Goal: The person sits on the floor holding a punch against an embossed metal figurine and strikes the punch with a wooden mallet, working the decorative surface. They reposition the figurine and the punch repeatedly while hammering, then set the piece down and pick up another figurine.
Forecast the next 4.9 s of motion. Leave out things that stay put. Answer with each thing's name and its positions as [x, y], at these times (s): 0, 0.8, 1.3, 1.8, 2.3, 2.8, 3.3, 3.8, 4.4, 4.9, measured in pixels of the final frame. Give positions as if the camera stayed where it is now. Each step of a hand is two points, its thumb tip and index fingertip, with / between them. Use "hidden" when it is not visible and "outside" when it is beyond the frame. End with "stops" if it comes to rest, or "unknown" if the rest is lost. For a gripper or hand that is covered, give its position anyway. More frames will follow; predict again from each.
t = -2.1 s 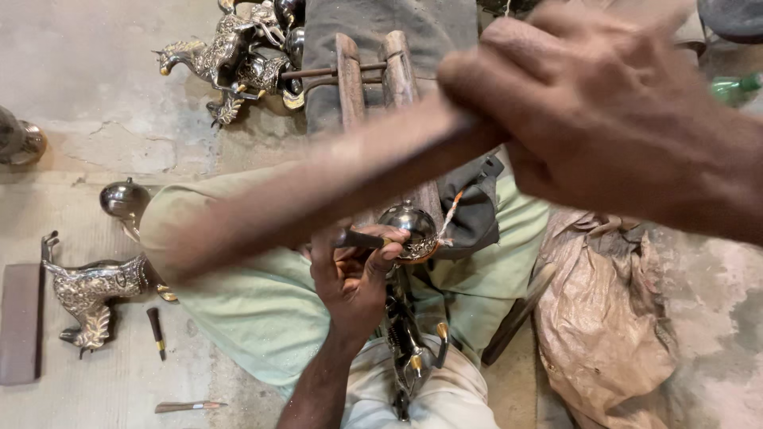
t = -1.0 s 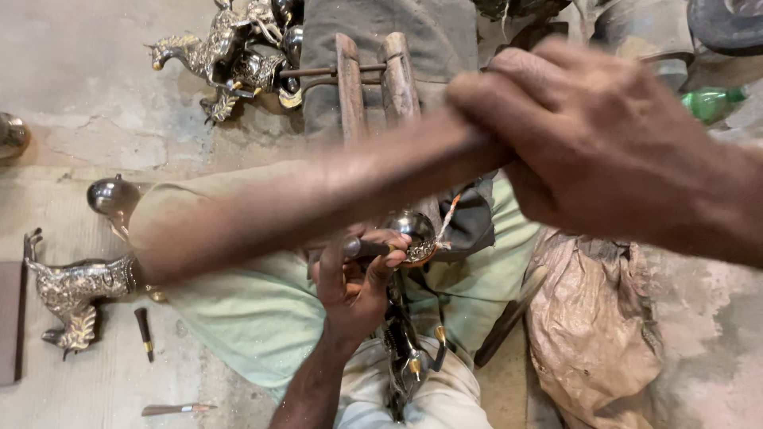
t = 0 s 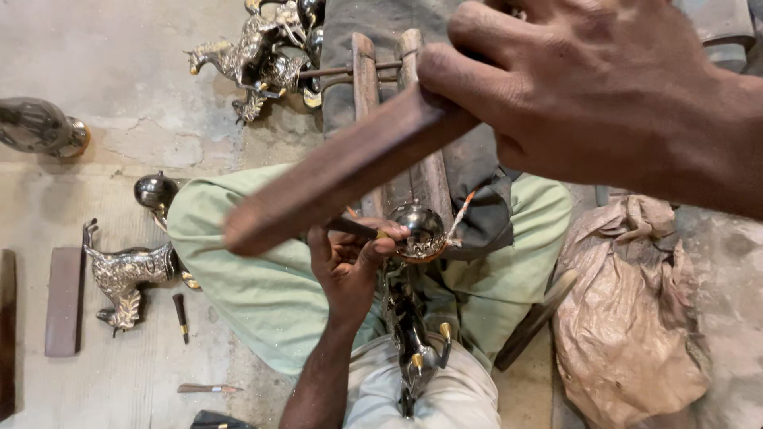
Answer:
wooden mallet stick: [411, 131] [408, 122] [412, 103] [400, 103] [471, 142] [518, 176] [546, 160] [567, 163] [554, 162] [549, 144]
dark metal punch: [356, 228] [361, 226] [357, 225] [359, 228] [336, 199] [467, 194] [485, 207] [480, 206] [473, 209] [467, 208]
left hand: [385, 239]/[356, 209] [384, 238]/[330, 191] [384, 240]/[337, 192] [388, 240]/[346, 197] [353, 215]/[330, 180] [452, 226]/[468, 174] [456, 221]/[500, 188] [441, 221]/[491, 180] [454, 228]/[490, 191] [439, 230]/[481, 185]
right hand: [494, 90]/[447, 61] [488, 89]/[451, 71] [504, 83]/[470, 50] [512, 83]/[464, 34] [537, 160]/[534, 105] [524, 226]/[538, 180] [569, 170]/[592, 139] [582, 163]/[596, 147] [569, 163]/[584, 143] [567, 145]/[576, 137]

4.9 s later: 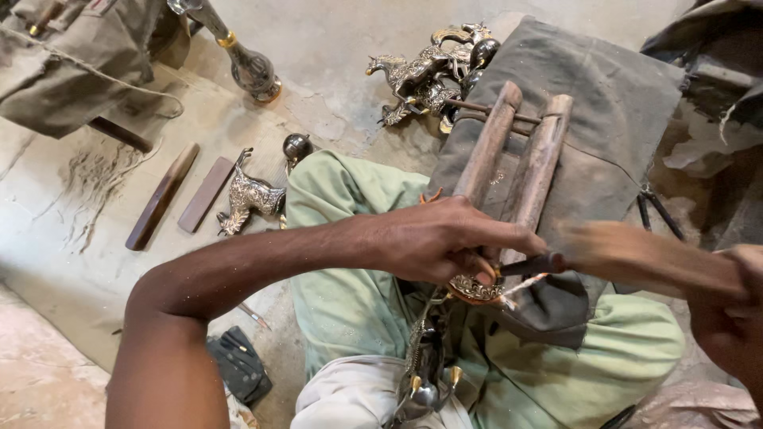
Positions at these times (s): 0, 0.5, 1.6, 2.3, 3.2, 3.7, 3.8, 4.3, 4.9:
wooden mallet stick: [674, 266] outside outside [713, 238] [646, 202] [629, 200] [633, 179] [535, 119] [544, 130]
dark metal punch: [525, 266] [521, 262] [499, 251] [480, 243] [459, 232] [445, 211] [431, 208] [420, 213] [428, 213]
left hand: [488, 274]/[549, 251] [479, 267]/[534, 247] [460, 263]/[510, 237] [452, 262]/[494, 230] [442, 247]/[477, 221] [440, 242]/[457, 197] [429, 243]/[440, 191] [426, 245]/[428, 198] [430, 247]/[437, 199]
right hand: [696, 275]/[713, 272] [688, 275]/[707, 260] [752, 255]/outside [743, 242]/[761, 247] [702, 198]/[708, 159] [691, 196]/[678, 151] [684, 200]/[664, 143] [609, 135]/[576, 77] [607, 122]/[571, 92]

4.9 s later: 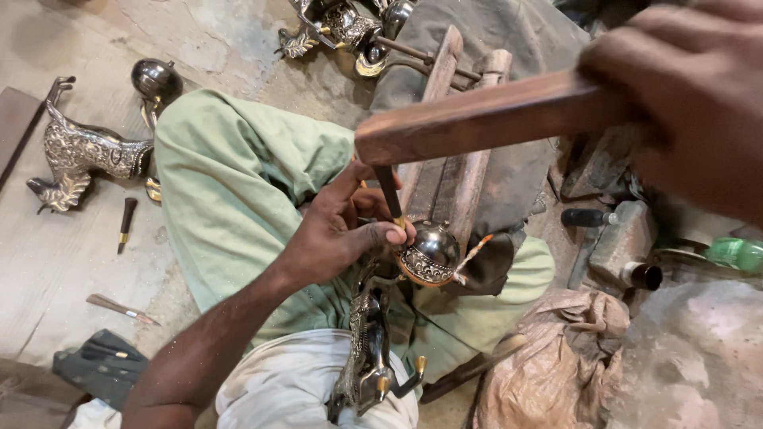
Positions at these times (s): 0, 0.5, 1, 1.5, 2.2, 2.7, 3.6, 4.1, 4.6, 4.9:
wooden mallet stick: [536, 107] [549, 122] [525, 101] [556, 100] [559, 110] [559, 100] [583, 137] [565, 186] [441, 343] [441, 343]
dark metal punch: [390, 194] [383, 200] [378, 211] [384, 201] [382, 197] [382, 199] [382, 209] [329, 208] [388, 375] [387, 379]
metal horse figurine on a ball: [368, 340] [368, 340] [368, 340] [368, 340] [368, 340] [368, 340] [368, 340] [368, 340] [377, 346] [374, 359]
left hand: [397, 235]/[398, 176] [402, 244]/[397, 192] [398, 248]/[387, 207] [404, 239]/[395, 194] [404, 234]/[390, 189] [404, 236]/[392, 190] [402, 242]/[392, 199] [353, 238]/[335, 192] outside/[405, 339] outside/[408, 379]
right hand: [605, 107]/[580, 68] [617, 146]/[585, 85] [582, 123]/[563, 68] [600, 112]/[587, 65] [604, 116]/[583, 75] [602, 127]/[585, 91] [618, 136]/[592, 87] [534, 246]/[552, 217] [486, 302]/[492, 294] [533, 250]/[550, 225]

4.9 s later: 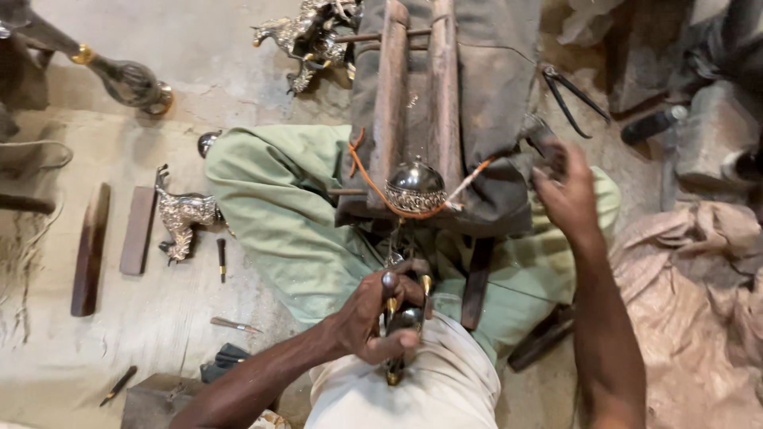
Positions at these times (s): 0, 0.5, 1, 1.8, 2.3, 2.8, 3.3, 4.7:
dark metal punch: [390, 298] [344, 203] [337, 132] [356, 112] [362, 191] [404, 72] [400, 50] [404, 56]
metal horse figurine on a ball: [405, 304] [366, 298] [358, 263] [450, 7] outside [433, 20] stops
orange cord strap: [452, 199] [460, 183] [491, 167] [438, 107] [452, 165] [457, 146] [459, 124] [464, 112]
left hand: [413, 336]/[413, 297] [338, 244]/[354, 246] [330, 145]/[351, 176] [391, 149]/[368, 126] [358, 199]/[367, 193] [425, 119]/[402, 93] [419, 97]/[405, 84] [413, 100]/[391, 86]
right hand: [532, 160]/[538, 128] [515, 87]/[515, 88] [581, 104]/[621, 58] [553, 94]/[569, 108] outside/[561, 27] [549, 0]/[512, 40] [498, 183]/[501, 161] [461, 158]/[469, 154]

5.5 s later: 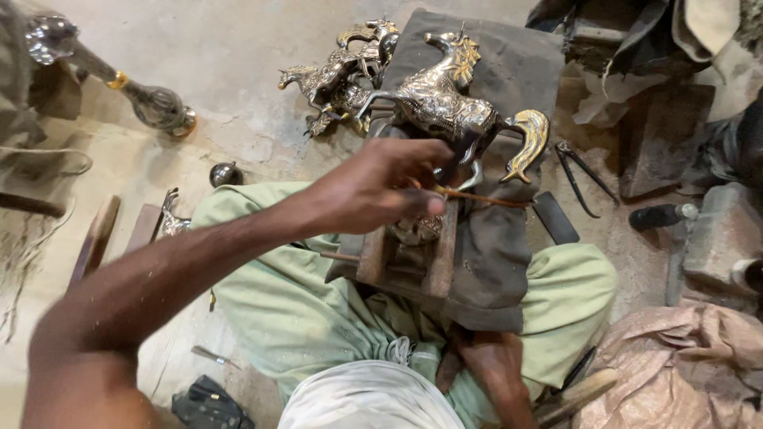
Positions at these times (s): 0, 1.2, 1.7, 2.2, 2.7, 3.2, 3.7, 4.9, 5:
wooden mallet stick: [453, 363] [606, 253] [575, 259] [608, 252] [604, 249] [571, 242] [616, 231] [643, 204] [591, 219]
dark metal punch: [458, 161] [511, 222] [506, 223] [504, 220] [503, 216] [496, 213] [494, 208] [478, 205] [474, 204]
left hand: [439, 202]/[455, 177] [461, 234]/[518, 204] [462, 235]/[517, 207] [454, 237]/[509, 209] [452, 234]/[511, 202] [449, 231]/[511, 196] [444, 229]/[505, 192] [430, 228]/[493, 184] [427, 227]/[487, 186]
right hand: [456, 326]/[468, 322] [551, 297]/[574, 275] [557, 300]/[586, 262] [565, 284]/[597, 259] [562, 285]/[585, 259] [575, 286]/[600, 249] [579, 271]/[617, 239] [590, 248]/[616, 231] [588, 249]/[618, 217]

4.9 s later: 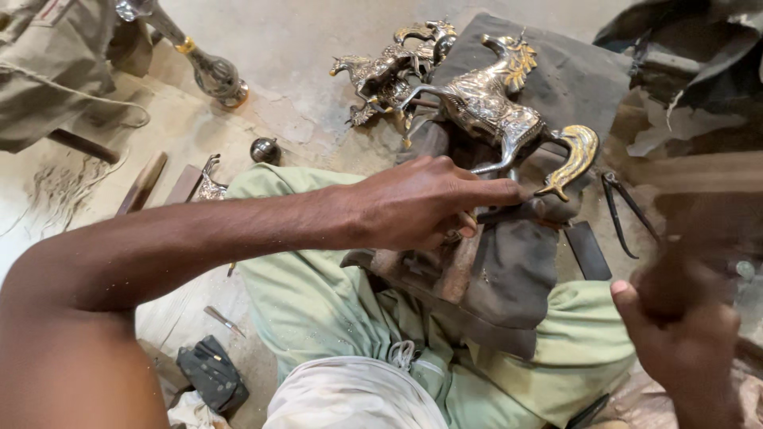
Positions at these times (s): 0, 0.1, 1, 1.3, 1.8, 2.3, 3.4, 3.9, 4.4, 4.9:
wooden mallet stick: [689, 244] [627, 249] [632, 223] [742, 222] [744, 229] [721, 221] [635, 171] [623, 157] [613, 121] [617, 95]
dark metal punch: [507, 213] [503, 213] [492, 201] [489, 196] [479, 189] [470, 190] [446, 171] [439, 166] [427, 164] [419, 163]
left hand: [453, 229]/[526, 194] [450, 228]/[519, 195] [459, 219]/[507, 181] [450, 210]/[503, 177] [455, 209]/[495, 170] [445, 208]/[482, 175] [433, 198]/[459, 152] [417, 188]/[445, 141] [411, 190]/[433, 137] [399, 182]/[423, 137]
right hand: [620, 283]/[653, 270] [618, 283]/[659, 254] [654, 256]/[680, 233] [648, 239]/[679, 233] [656, 245]/[686, 223] [659, 230]/[680, 218] [706, 209]/[714, 193] [690, 183]/[688, 167] [696, 155]/[667, 123] [659, 121]/[647, 120]

